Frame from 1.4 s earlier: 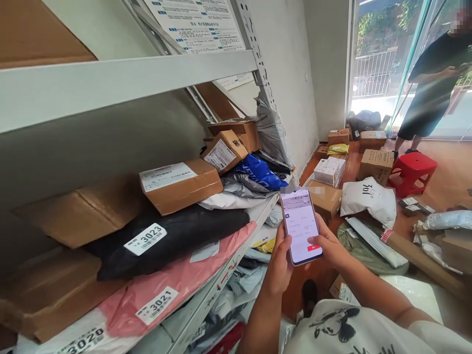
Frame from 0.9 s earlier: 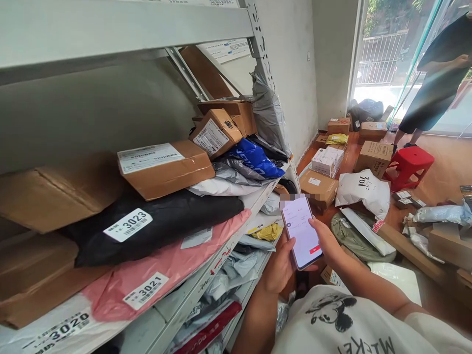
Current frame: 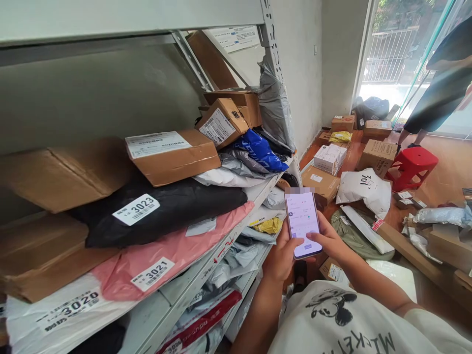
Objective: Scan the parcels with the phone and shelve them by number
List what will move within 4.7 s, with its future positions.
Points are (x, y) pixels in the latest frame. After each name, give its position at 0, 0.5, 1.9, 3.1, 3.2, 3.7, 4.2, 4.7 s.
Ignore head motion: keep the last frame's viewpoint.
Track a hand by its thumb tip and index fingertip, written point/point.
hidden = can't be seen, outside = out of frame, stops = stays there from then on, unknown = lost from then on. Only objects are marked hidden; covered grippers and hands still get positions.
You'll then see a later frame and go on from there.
left hand: (304, 239)/(297, 213) (296, 238)/(293, 210) (298, 252)/(294, 212) (296, 244)/(295, 214) (296, 244)/(296, 214) (294, 245)/(297, 218) (292, 246)/(294, 217) (295, 243)/(297, 217)

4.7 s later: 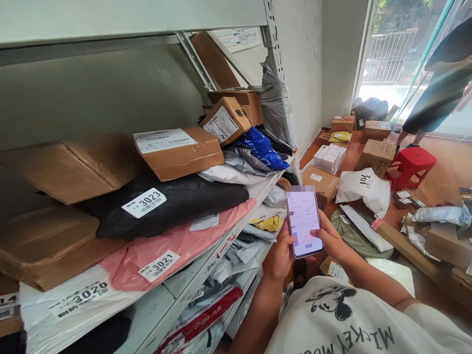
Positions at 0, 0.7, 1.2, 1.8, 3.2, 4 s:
left hand: (297, 236)/(298, 213) (298, 234)/(299, 211) (297, 235)/(296, 209) (298, 239)/(297, 207) (301, 237)/(296, 209) (292, 229)/(289, 210)

